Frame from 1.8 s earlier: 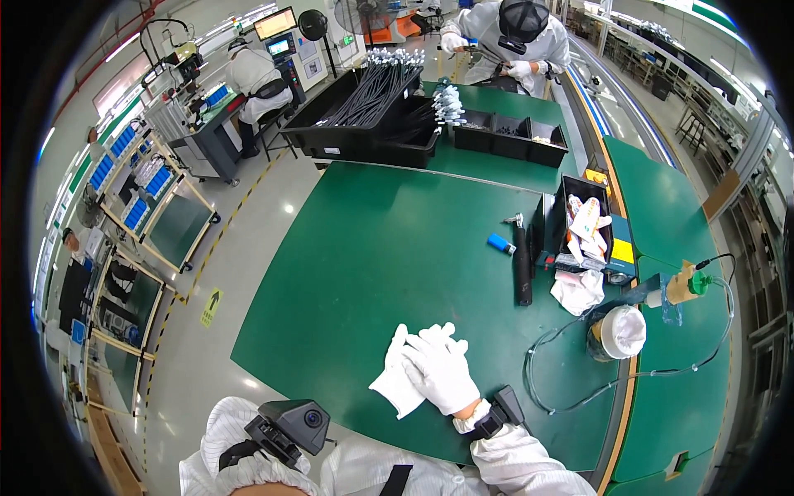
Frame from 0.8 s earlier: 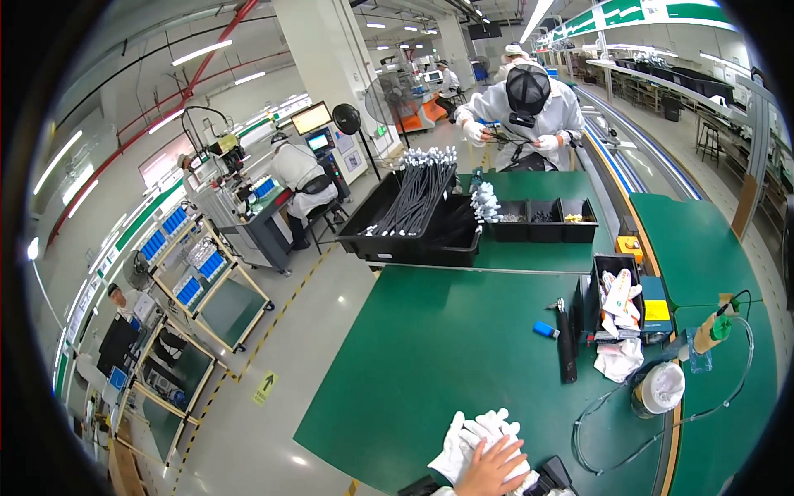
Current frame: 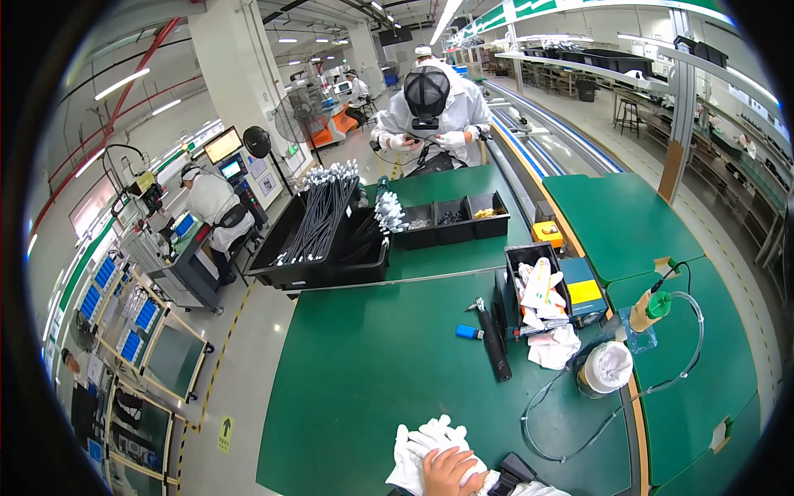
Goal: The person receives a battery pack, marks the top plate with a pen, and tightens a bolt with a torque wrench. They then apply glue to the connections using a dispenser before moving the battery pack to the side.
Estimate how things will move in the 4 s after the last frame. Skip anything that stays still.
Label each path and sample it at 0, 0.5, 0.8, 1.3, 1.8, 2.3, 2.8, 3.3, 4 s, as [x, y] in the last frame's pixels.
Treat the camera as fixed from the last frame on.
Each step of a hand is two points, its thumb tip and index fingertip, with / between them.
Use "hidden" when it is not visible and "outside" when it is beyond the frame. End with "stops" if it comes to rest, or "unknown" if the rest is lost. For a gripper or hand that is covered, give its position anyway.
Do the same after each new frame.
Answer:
right hand: [469, 455]/[458, 436] [461, 456]/[440, 437] [460, 455]/[439, 437] [459, 455]/[442, 436] [458, 453]/[446, 435] [454, 450]/[445, 432] [448, 444]/[444, 426] unknown

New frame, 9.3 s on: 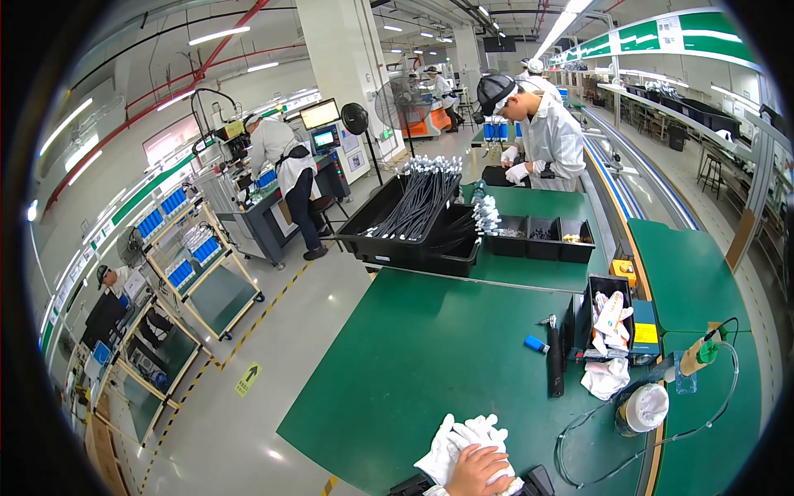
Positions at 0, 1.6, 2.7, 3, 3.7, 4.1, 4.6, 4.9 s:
left hand: [507, 484]/[504, 470] [507, 484]/[504, 470] [479, 494]/[480, 472] outside outside [476, 476]/[494, 466] [457, 464]/[480, 468] [383, 476]/[397, 479]

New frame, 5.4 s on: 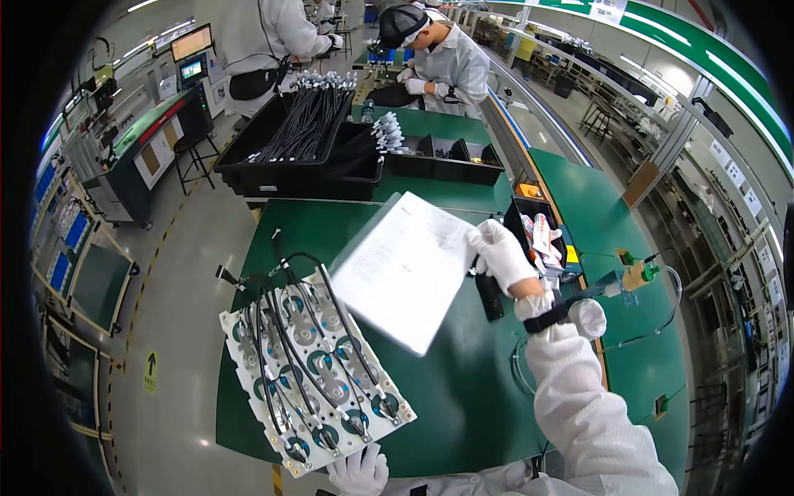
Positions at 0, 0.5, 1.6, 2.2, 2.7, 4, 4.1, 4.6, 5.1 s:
paper form in plastic sleeve: [403, 270] [440, 276] stops
left hand: [380, 459]/[373, 448] [382, 460]/[379, 451] [489, 433]/[469, 403] [500, 426]/[488, 435] [491, 418]/[489, 421] [457, 401]/[440, 391] [461, 395]/[442, 385] [438, 454]/[432, 440] [404, 471]/[400, 462]
right hand: [464, 235]/[467, 245] [486, 195]/[483, 188] [472, 299]/[454, 290] [506, 296]/[495, 283] [561, 297]/[556, 282] [437, 455]/[453, 465] [437, 450]/[447, 466] [484, 278]/[481, 276] [460, 270]/[454, 265]

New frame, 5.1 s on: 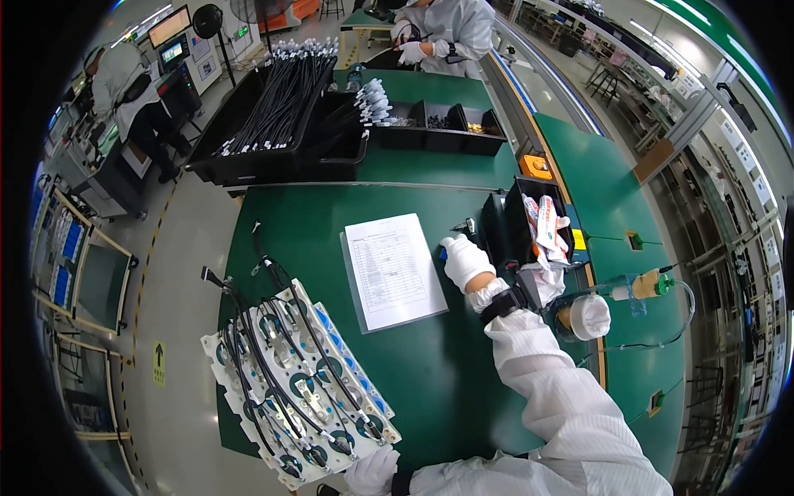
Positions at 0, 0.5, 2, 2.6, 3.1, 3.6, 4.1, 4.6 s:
small blue stamp marker: [443, 254] [395, 270] [399, 264] [393, 273] [389, 272] [463, 259] stops
left hand: [397, 464]/[393, 456] [394, 467]/[394, 457] [395, 466]/[397, 457] [395, 466]/[396, 456] [395, 464]/[395, 455] [258, 458]/[245, 449] [210, 358]/[205, 331] [219, 350]/[216, 335]
right hand: [451, 254]/[445, 248] [400, 276]/[390, 269] [385, 268]/[397, 266] [380, 274]/[392, 276] [380, 276]/[391, 277] [418, 304]/[419, 301] [407, 342]/[420, 333] [377, 425]/[370, 435]

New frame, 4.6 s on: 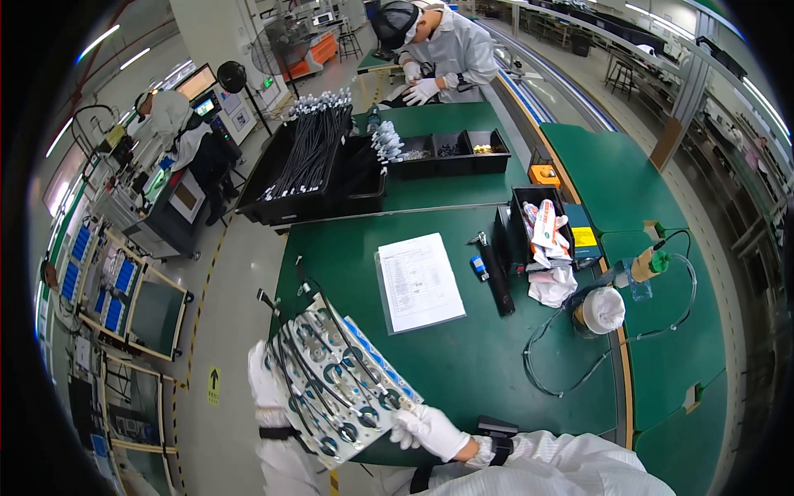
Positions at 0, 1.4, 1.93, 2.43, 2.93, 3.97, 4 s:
battery pack with blue cells and black cables: [339, 379] [395, 378] [403, 376] stops
black torque wrench: [495, 274] [517, 253] [481, 294] [483, 286] [478, 278] [473, 291] [474, 293]
left hand: [267, 354]/[266, 343] [326, 443]/[316, 434] [334, 432]/[327, 429] [337, 429]/[329, 431] stops
right hand: [395, 413]/[391, 425] [502, 325]/[505, 296] [519, 307]/[522, 302] [526, 295]/[523, 289] [527, 274]/[518, 268] [489, 313]/[513, 294] [488, 316]/[512, 296]

